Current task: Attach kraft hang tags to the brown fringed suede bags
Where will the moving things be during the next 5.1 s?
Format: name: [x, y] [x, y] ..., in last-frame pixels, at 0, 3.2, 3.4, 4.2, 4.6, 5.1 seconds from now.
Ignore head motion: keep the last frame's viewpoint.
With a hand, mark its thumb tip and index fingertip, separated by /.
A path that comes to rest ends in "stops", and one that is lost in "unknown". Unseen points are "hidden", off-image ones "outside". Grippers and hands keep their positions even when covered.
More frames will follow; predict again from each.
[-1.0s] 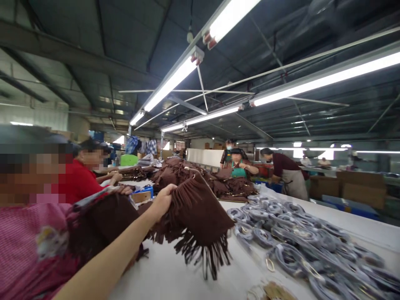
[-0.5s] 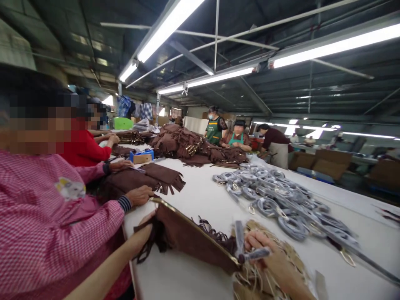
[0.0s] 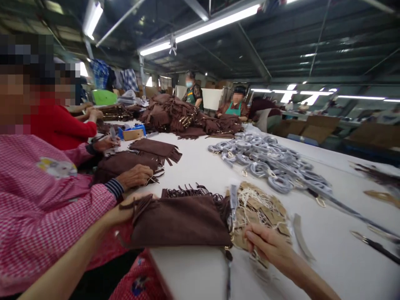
coiled plastic-wrapped strap with gold clasps: hidden [238, 234] [249, 246] [265, 258] [265, 257] [263, 253]
left hand: [147, 206]/[154, 203] [251, 220]/[248, 227] [266, 232]/[260, 247] [287, 253]/[289, 274] [289, 254]/[299, 247] [284, 242]/[278, 259]

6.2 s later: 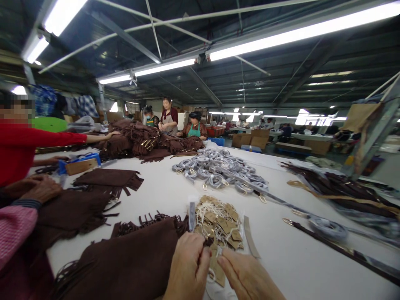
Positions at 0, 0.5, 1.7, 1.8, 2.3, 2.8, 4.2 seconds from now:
brown fringed suede bag: [122, 267] [122, 267] [138, 274] [136, 273] [127, 271] [130, 262] [128, 267]
coiled plastic-wrapped strap with gold clasps: [208, 245] [209, 272] hidden hidden hidden [230, 285] [230, 285]
left hand: [206, 248]/[210, 261] [214, 245]/[216, 259] [144, 253]/[146, 261] [144, 249]/[146, 256] [151, 293]/outside [150, 273]/[160, 268] [156, 271]/[170, 264]
right hand: [220, 257]/[218, 272] [217, 261]/[216, 274] outside [175, 299]/outside [178, 275]/[175, 287] [180, 275]/[178, 287] [171, 263]/[166, 280]

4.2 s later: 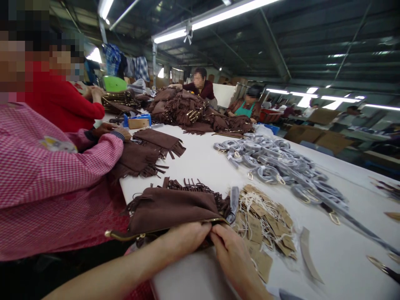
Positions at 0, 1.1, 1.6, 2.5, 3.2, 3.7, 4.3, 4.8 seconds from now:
brown fringed suede bag: [174, 215] [179, 212] [176, 210] [176, 213] [180, 226] [187, 227] [185, 226] [185, 223]
coiled plastic-wrapped strap with gold clasps: [291, 296] [291, 296] [291, 296] [291, 296] [256, 285] [264, 282] [259, 284] [255, 280]
left hand: [198, 230]/[209, 230] [202, 232]/[207, 235] [197, 223]/[208, 227] [197, 226]/[204, 231] [221, 245]/[222, 250] [230, 249]/[231, 254] [223, 236]/[223, 244] [229, 232]/[222, 235]
right hand: [214, 232]/[208, 243] [215, 232]/[211, 244] [213, 228]/[210, 234] [211, 230]/[209, 233] [234, 215]/[229, 218] [244, 213]/[238, 226] [229, 227]/[229, 232] [228, 232]/[229, 239]

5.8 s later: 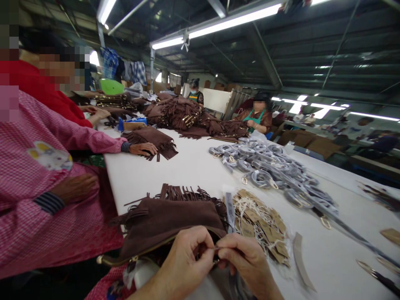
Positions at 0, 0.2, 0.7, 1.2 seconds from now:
coiled plastic-wrapped strap with gold clasps: [239, 287] [239, 288] outside [246, 288]
left hand: [209, 251]/[210, 260] [210, 251]/[211, 261] [203, 268]/[207, 272] [197, 265]/[215, 259]
right hand: [217, 248]/[215, 256] [215, 249]/[215, 260] [214, 260]/[223, 278] [234, 250]/[233, 251]

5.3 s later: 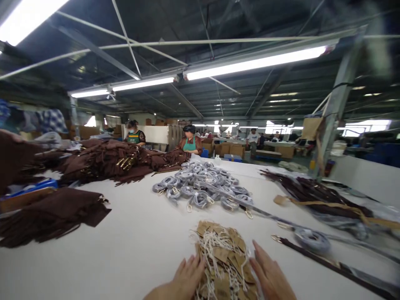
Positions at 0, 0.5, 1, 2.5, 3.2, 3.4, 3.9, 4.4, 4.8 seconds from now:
pile of kraft hang tags with white strings: [223, 262] [229, 262] [229, 260] [236, 270] [241, 261] [237, 263] [233, 272] [232, 269] [229, 261]
right hand: [251, 261]/[249, 247] [264, 250]/[249, 244] [261, 249]/[254, 251] [262, 246]/[258, 246] [254, 243]/[247, 242] [243, 255]/[232, 248] [244, 259]/[240, 265] [244, 259]/[241, 267] [244, 255]/[236, 249]

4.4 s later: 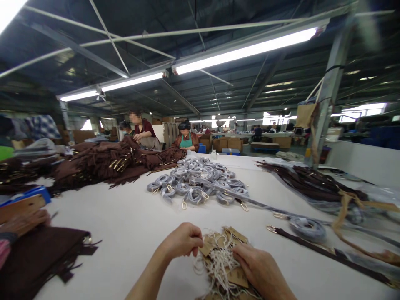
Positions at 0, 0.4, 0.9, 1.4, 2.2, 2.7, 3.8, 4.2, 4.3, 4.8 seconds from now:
pile of kraft hang tags with white strings: [224, 265] [222, 257] [220, 255] [227, 256] [234, 264] [166, 250] [121, 257] [118, 271] [118, 267] [126, 259]
left hand: [198, 244]/[199, 247] [178, 218]/[179, 220] [206, 235]/[208, 238] [223, 250]/[217, 258] [225, 262]/[230, 268] [178, 279]/[184, 250] [176, 260]/[171, 243] outside outside outside/[126, 295]
right hand: [237, 253]/[235, 261] [237, 250]/[229, 244] [239, 239]/[233, 222] [250, 229]/[239, 223] [276, 219]/[266, 217] [283, 219]/[273, 216] unknown

